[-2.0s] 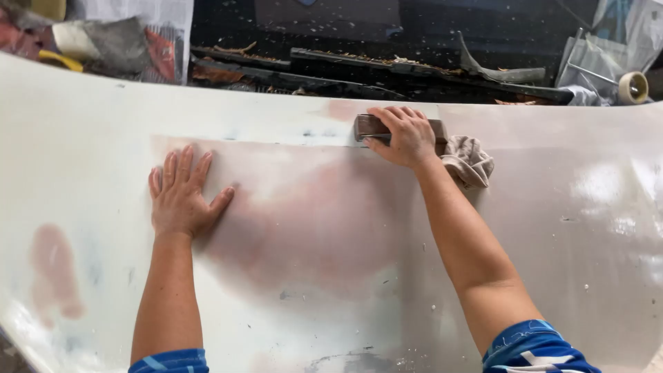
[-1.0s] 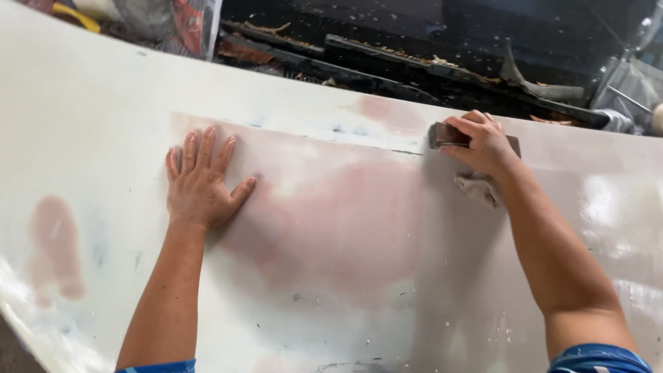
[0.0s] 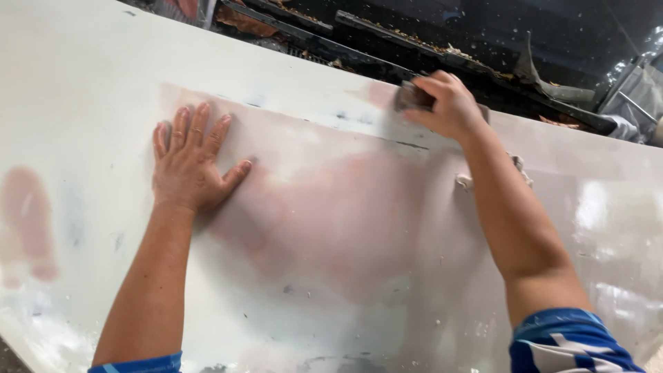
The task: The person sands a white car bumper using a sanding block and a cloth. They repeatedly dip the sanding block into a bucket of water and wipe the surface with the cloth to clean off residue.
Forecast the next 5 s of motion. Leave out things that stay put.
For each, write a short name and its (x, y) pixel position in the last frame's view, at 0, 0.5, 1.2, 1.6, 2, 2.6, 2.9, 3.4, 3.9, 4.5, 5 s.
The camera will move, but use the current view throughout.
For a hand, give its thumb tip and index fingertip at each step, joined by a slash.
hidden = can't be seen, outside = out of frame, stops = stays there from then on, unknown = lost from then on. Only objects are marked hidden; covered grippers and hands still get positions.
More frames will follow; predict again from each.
dark brown sanding block: (441, 106) (437, 104) (461, 122) (459, 131) (466, 140) (436, 111) (464, 138) (470, 135) (450, 124) (407, 97) (416, 116)
right hand: (409, 122)/(417, 87) (407, 124)/(412, 89) (428, 137)/(431, 102) (428, 148)/(430, 114) (435, 154)/(436, 119) (405, 125)/(408, 90) (431, 155)/(431, 119) (441, 152)/(442, 116) (421, 142)/(423, 105) (376, 112)/(383, 76) (384, 132)/(388, 95)

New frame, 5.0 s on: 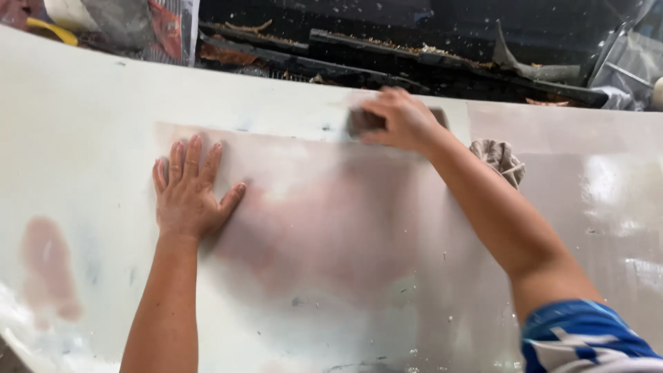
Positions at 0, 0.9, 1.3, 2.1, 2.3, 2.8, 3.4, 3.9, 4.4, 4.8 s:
dark brown sanding block: (397, 122) (380, 100) (384, 100) (401, 104) (393, 104) (403, 114) (445, 139) (450, 133) (431, 131) (433, 147)
right hand: (368, 141)/(367, 105) (346, 120)/(346, 82) (352, 119)/(356, 84) (370, 124)/(373, 88) (363, 129)/(365, 93) (374, 131)/(374, 97) (412, 155)/(411, 122) (417, 148)/(418, 116) (398, 148)/(397, 117) (402, 165)/(400, 133)

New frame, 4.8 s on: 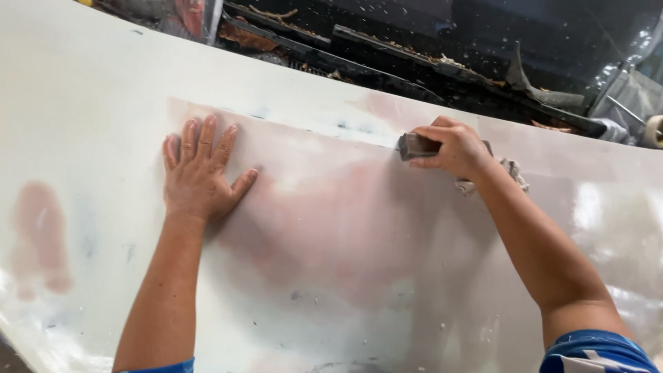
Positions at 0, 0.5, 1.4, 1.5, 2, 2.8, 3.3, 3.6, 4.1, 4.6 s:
dark brown sanding block: (444, 149) (441, 140) (439, 139) (428, 120) (416, 109) (463, 146) (447, 143) (422, 142) (429, 147) (429, 150)
right hand: (412, 164)/(413, 133) (407, 150)/(417, 122) (407, 152)/(419, 126) (395, 132)/(409, 106) (377, 119)/(398, 92) (426, 157)/(443, 132) (414, 158)/(427, 132) (391, 156)/(408, 128) (396, 163)/(412, 136) (394, 165)/(409, 137)

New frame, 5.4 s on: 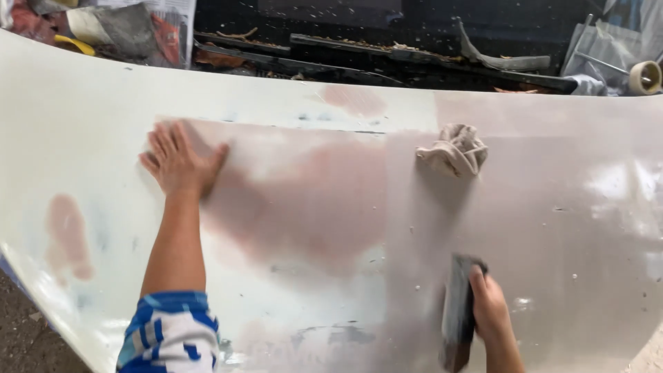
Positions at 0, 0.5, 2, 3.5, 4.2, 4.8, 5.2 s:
dark brown sanding block: (462, 311) (485, 339) (471, 337) (407, 158) (396, 168) (402, 161) (399, 161)
crumpled beige cloth: (455, 151) (455, 151) (321, 87) (201, 185) stops
left hand: (227, 145)/(171, 121) (472, 135)/(435, 99) (329, 80)/(329, 85) (219, 183)/(198, 165) stops
right hand: (477, 271)/(458, 279) (524, 334)/(481, 314) (502, 338)/(470, 314) (401, 145)/(403, 120) (382, 138)/(395, 137) (389, 144)/(388, 122) (386, 140)/(383, 125)

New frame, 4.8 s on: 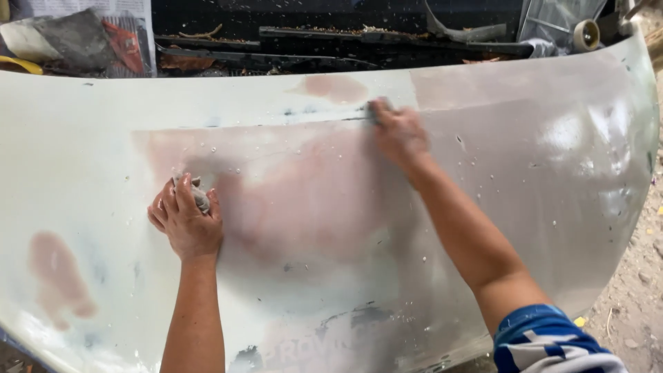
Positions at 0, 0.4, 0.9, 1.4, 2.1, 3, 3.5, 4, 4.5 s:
dark brown sanding block: (394, 140) (391, 140) (450, 115) (445, 104) (410, 102) (402, 113) (415, 131) (428, 137) (425, 140)
crumpled beige cloth: (195, 197) (195, 196) (197, 200) (195, 198) (193, 205) (192, 206) (190, 207) (185, 203) (180, 209)
left hand: (211, 194)/(188, 176) (209, 196)/(188, 177) (211, 198)/(189, 179) (209, 200)/(188, 185) (206, 201)/(189, 189) (204, 205)/(183, 189) (204, 206)/(181, 190) (199, 203)/(176, 188) (196, 205)/(170, 189)
right hand: (378, 125)/(374, 102) (375, 121)/(369, 106) (432, 122)/(417, 102) (423, 116)/(413, 97) (392, 120)/(376, 107) (380, 128)/(365, 111) (397, 131)/(388, 108) (413, 128)/(407, 105) (406, 124)/(409, 98)

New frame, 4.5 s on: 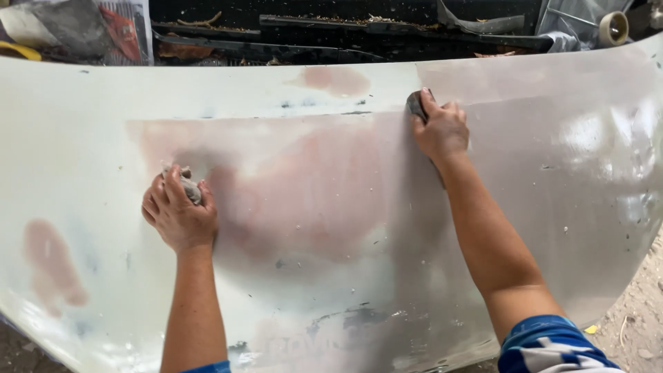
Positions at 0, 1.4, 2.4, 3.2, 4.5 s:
dark brown sanding block: (431, 137) (424, 127) (394, 109) (230, 89) (290, 97)
crumpled beige cloth: (185, 188) (187, 182) (186, 181) (173, 178) (172, 177)
left hand: (201, 185)/(176, 167) (200, 179)/(176, 161) (200, 181)/(176, 163) (194, 179)/(167, 160) (190, 185)/(163, 164)
right hand: (413, 120)/(418, 93) (404, 119)/(404, 92) (375, 123)/(359, 104) (208, 111)/(178, 93) (273, 111)/(250, 92)

